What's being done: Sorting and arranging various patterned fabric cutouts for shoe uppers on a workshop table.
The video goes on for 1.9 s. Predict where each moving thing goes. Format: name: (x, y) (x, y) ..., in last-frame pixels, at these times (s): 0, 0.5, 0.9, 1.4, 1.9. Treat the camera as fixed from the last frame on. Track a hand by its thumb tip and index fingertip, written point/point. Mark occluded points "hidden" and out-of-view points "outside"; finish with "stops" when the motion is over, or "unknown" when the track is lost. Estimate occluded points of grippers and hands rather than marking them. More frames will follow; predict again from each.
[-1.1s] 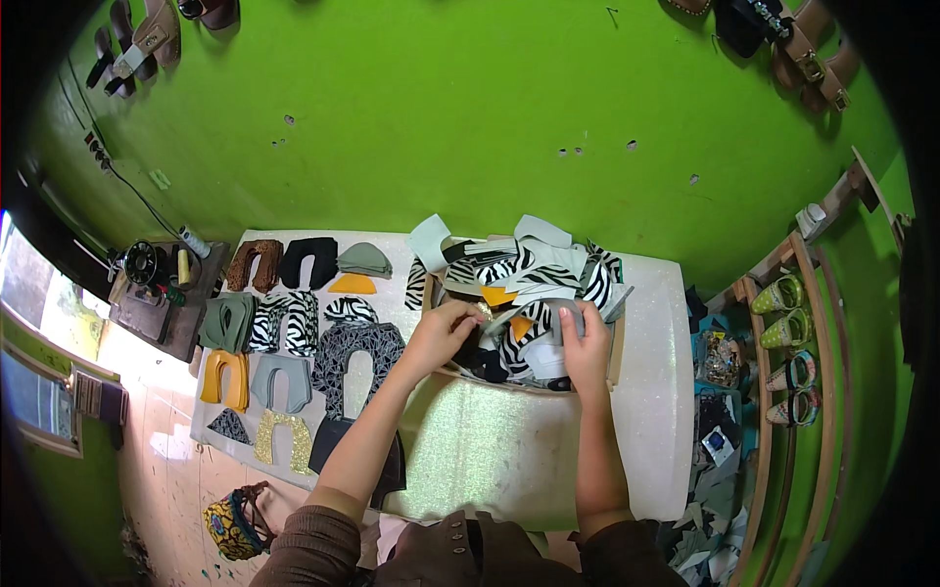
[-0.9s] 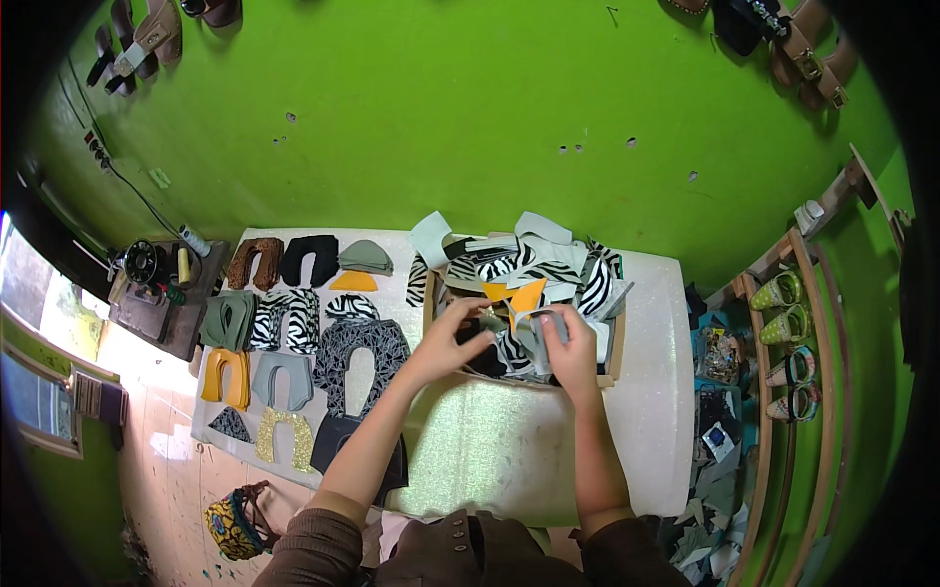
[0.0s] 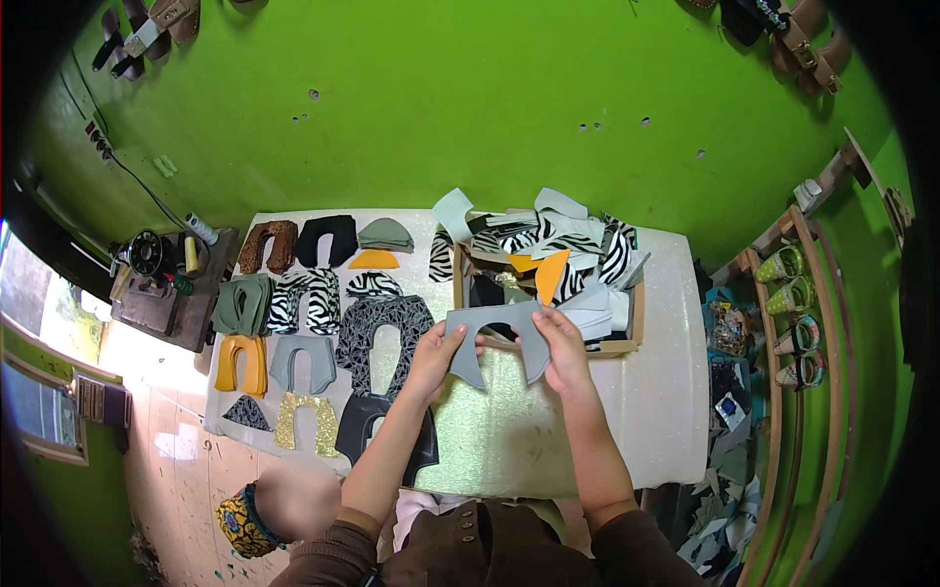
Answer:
grey U-shaped fabric cutout: (498, 321) (375, 358) (317, 358) (319, 347) (311, 347)
left hand: (462, 327)/(472, 325) (345, 364)/(358, 359) (293, 362)/(304, 361) (293, 346)/(302, 338) (313, 386)/(303, 359)
right hand: (537, 314)/(527, 309) (411, 364)/(403, 350) (346, 374)/(348, 357) (345, 358)/(346, 342) (319, 379)/(323, 357)

